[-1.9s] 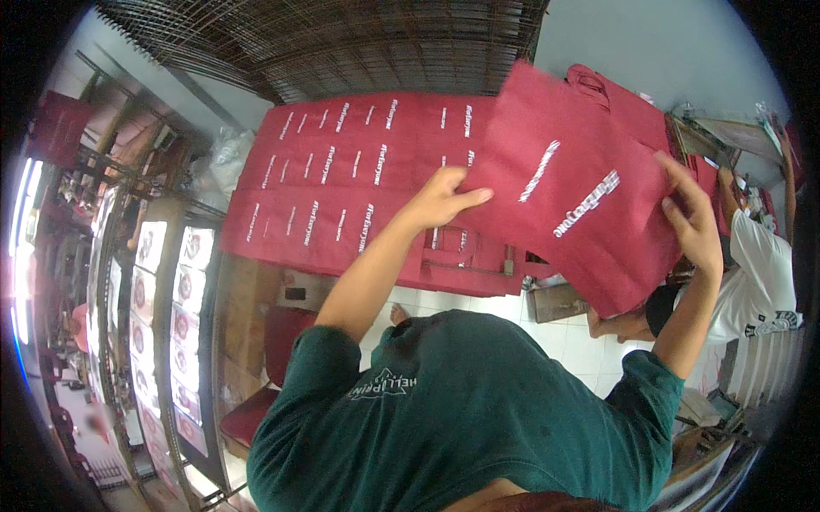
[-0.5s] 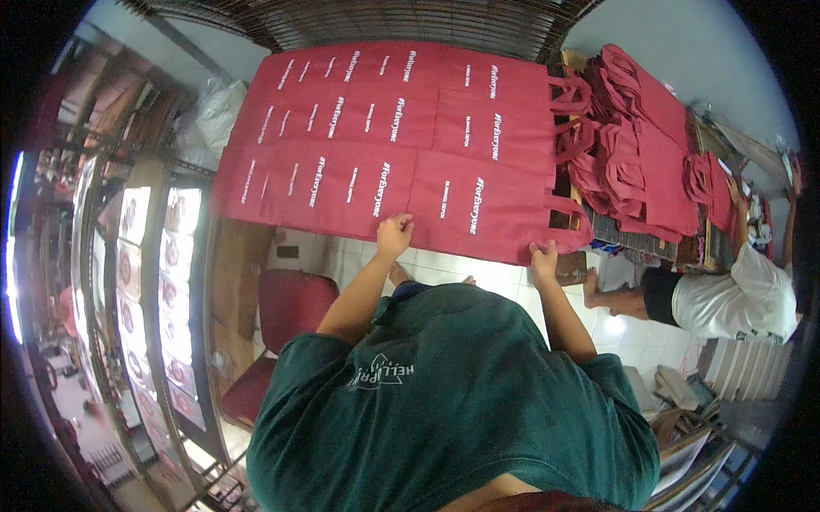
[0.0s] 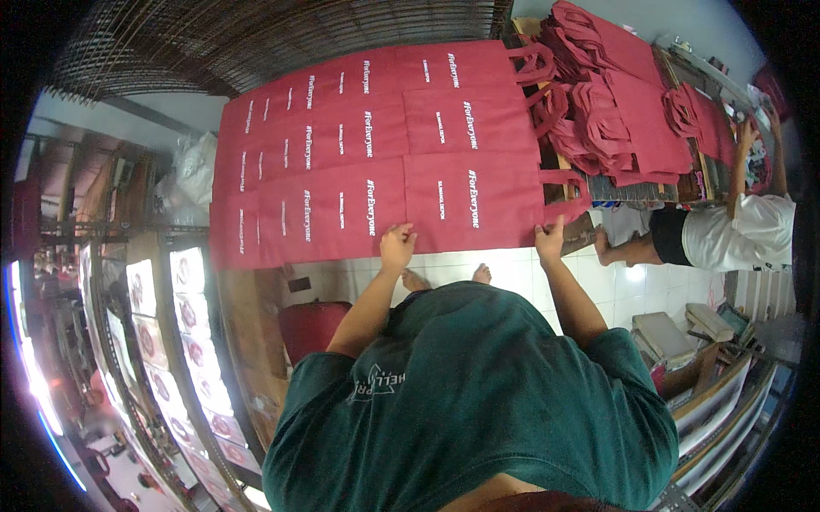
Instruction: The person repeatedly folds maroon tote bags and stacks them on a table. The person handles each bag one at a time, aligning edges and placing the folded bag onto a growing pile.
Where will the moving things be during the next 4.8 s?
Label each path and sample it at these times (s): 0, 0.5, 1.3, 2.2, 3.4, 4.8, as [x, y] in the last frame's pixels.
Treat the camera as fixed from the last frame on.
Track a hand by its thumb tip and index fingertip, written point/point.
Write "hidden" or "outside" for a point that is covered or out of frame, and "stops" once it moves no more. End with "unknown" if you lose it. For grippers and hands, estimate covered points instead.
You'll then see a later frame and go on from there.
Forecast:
wire drying rack shelf: [282, 35] [282, 35] [282, 35] outside [380, 77] [362, 160]
maroon printed tote bag: hidden hidden hidden hidden [655, 126] [363, 160]
left hand: [415, 234]/[410, 226] [409, 234]/[406, 225] [407, 235]/[403, 224] outside [445, 69]/[417, 30] [350, 171]/[342, 147]
right hand: [537, 225]/[554, 215] [547, 217]/[552, 215] [556, 211]/[553, 214] [586, 295]/[587, 295] [663, 151]/[652, 141] [499, 200]/[466, 201]

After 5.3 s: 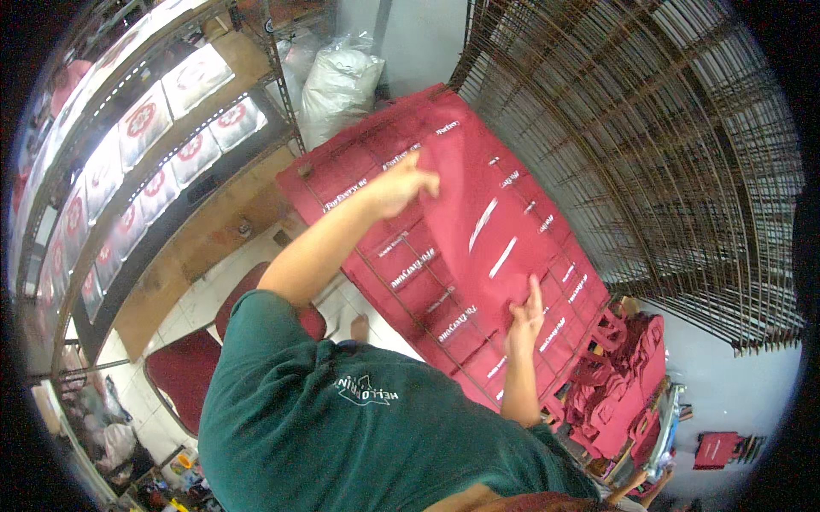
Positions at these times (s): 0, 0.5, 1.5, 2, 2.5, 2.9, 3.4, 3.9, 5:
maroon printed tote bag: [477, 230] [444, 98] [451, 125] stops
maroon printed tote bag: hidden hidden hidden hidden [646, 446] [646, 446] [623, 417] [626, 421] [530, 335]
left hand: [439, 187]/[453, 160] [273, 278]/[262, 270] [270, 349]/[264, 342] [287, 333]/[284, 325] [344, 359]/[338, 356] [345, 365]/[338, 362] [335, 373]/[328, 368] [535, 398]/[532, 415] [485, 291]/[508, 265]
right hand: [511, 309]/[531, 277] [461, 151]/[476, 142] [463, 163]/[487, 156] [511, 311]/[523, 296] [541, 426]/[546, 422] [600, 457]/[591, 449] [614, 427]/[621, 427] [663, 445]/[672, 437] [566, 370]/[578, 353]

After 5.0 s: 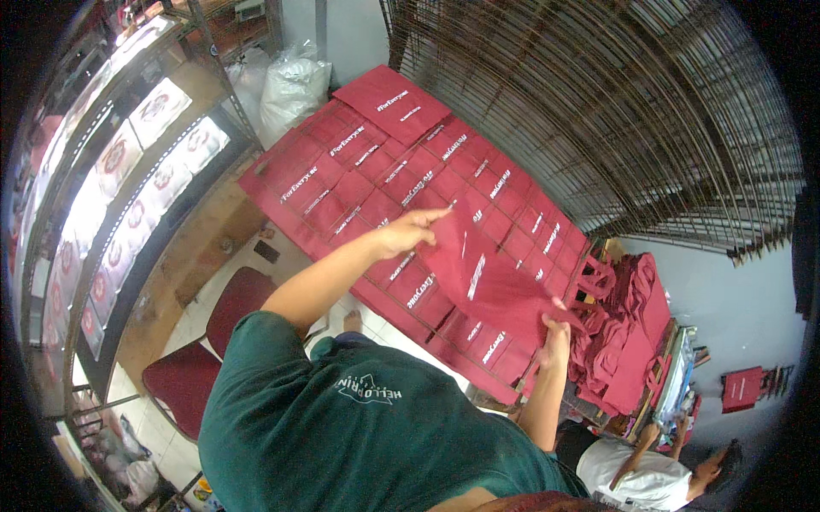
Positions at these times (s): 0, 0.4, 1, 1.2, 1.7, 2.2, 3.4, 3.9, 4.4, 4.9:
maroon printed tote bag: [484, 275] [471, 141] [451, 139] [449, 136] [454, 144] [456, 147] [449, 140] stops
maroon printed tote bag: hidden hidden hidden hidden hidden hidden [620, 370] [614, 400] [621, 407] [546, 395]
left hand: [434, 242]/[455, 214] [410, 143]/[399, 136] [412, 145]/[406, 143] [412, 144]/[408, 140] [383, 196]/[385, 180] [353, 245]/[360, 229] [438, 354]/[447, 335] [519, 307]/[514, 315] [568, 337]/[583, 318] [526, 363]/[542, 336]
right hand: [547, 317]/[558, 297] [516, 207]/[529, 195] [503, 195]/[513, 187] [503, 193]/[513, 183] [499, 193]/[508, 184] [508, 201]/[511, 207] [599, 387]/[601, 401] [657, 397]/[693, 356] [657, 420]/[678, 372] [551, 437]/[537, 407]

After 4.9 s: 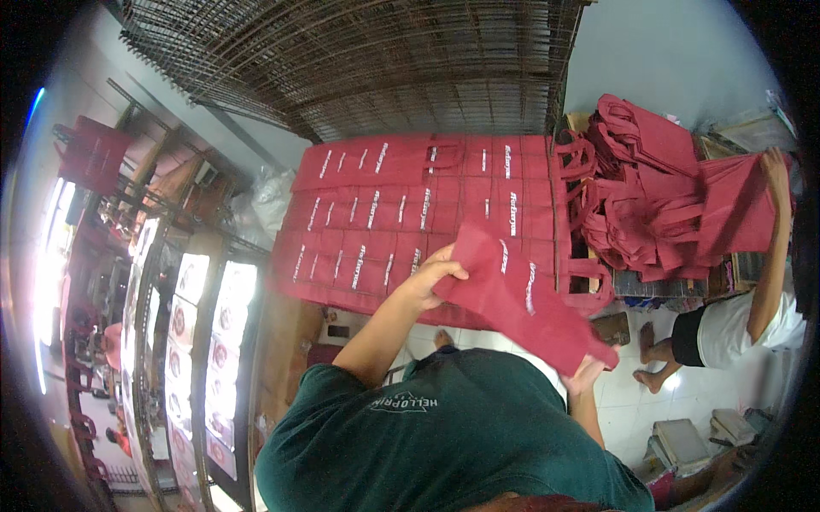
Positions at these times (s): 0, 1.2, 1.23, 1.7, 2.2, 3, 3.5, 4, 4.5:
maroon printed tote bag: [519, 294] [423, 134] [425, 137] [437, 155] [440, 155] [436, 156] [443, 159] [439, 158] [435, 155]
left hand: [463, 275]/[482, 243] [350, 192]/[342, 180] [347, 206]/[338, 196] [354, 401]/[348, 404] [352, 380]/[347, 377] [353, 386]/[350, 383] [352, 399]/[349, 385] [348, 394]/[345, 393] [347, 394]/[344, 391]
right hand: [618, 341]/[582, 317] [504, 170]/[510, 157] [501, 170]/[505, 161] [494, 165]/[499, 157] [496, 165]/[503, 152] [485, 165]/[500, 165] [505, 168]/[515, 161] [502, 168]/[520, 163] [501, 169]/[530, 163]

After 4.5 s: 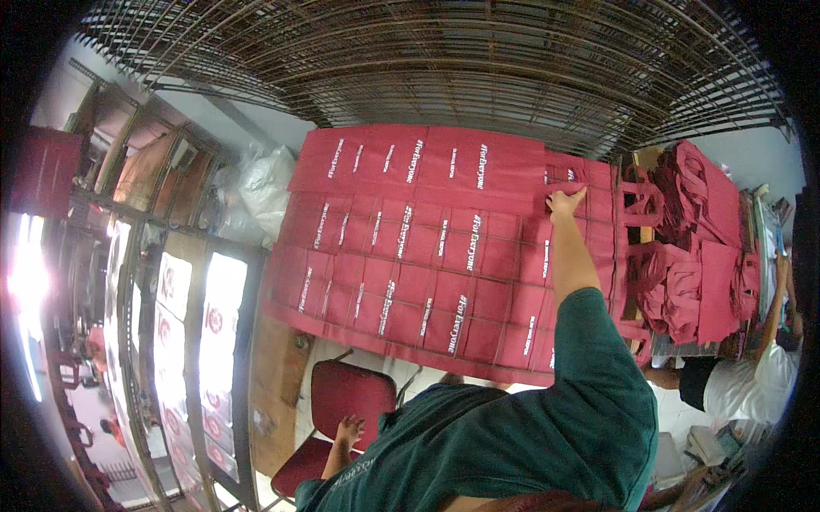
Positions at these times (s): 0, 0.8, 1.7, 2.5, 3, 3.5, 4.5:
maroon printed tote bag: hidden hidden [766, 281] [766, 281] [727, 310] [733, 339] [553, 438]
left hand: [360, 421]/[355, 414] [364, 420]/[362, 404] [356, 414]/[363, 409] [393, 412]/[392, 402] [399, 418]/[398, 407] [515, 377]/[517, 360] [525, 376]/[536, 341]
right hand: [553, 194]/[584, 190] [583, 196]/[589, 201] [615, 247]/[623, 243] [682, 321]/[692, 312] [694, 319]/[698, 310] [782, 345]/[783, 334] [612, 422]/[613, 399]

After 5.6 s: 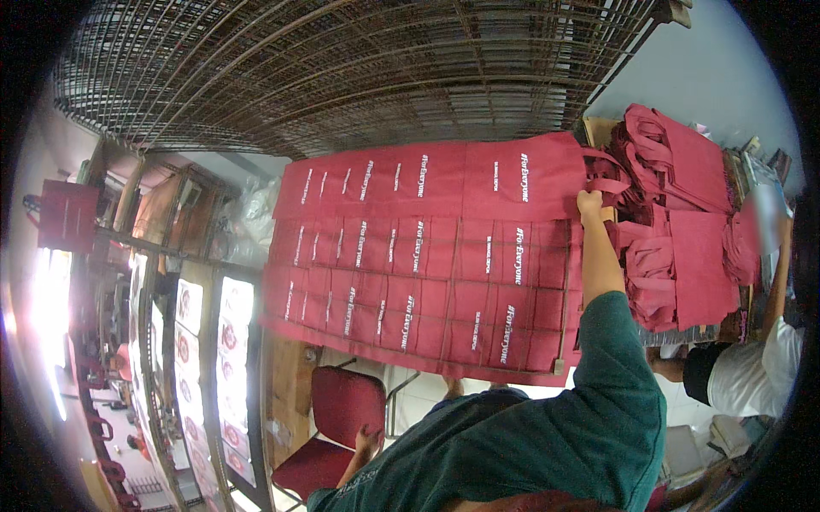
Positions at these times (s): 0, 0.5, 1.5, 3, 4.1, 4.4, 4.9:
maroon printed tote bag: [759, 236] [759, 236] [759, 236] [687, 329] [520, 192] [474, 224] [421, 280]
left hand: [377, 431]/[368, 421] [388, 427]/[383, 421] [397, 431]/[388, 422] [574, 226]/[570, 216] [456, 315]/[465, 269] [331, 316]/[327, 293] [284, 303]/[290, 285]
right hand: [582, 191]/[586, 192] [584, 189]/[589, 185] [587, 184]/[605, 191] [692, 377]/[693, 379] [509, 300]/[513, 308] [456, 325]/[444, 312] [413, 336]/[415, 302]

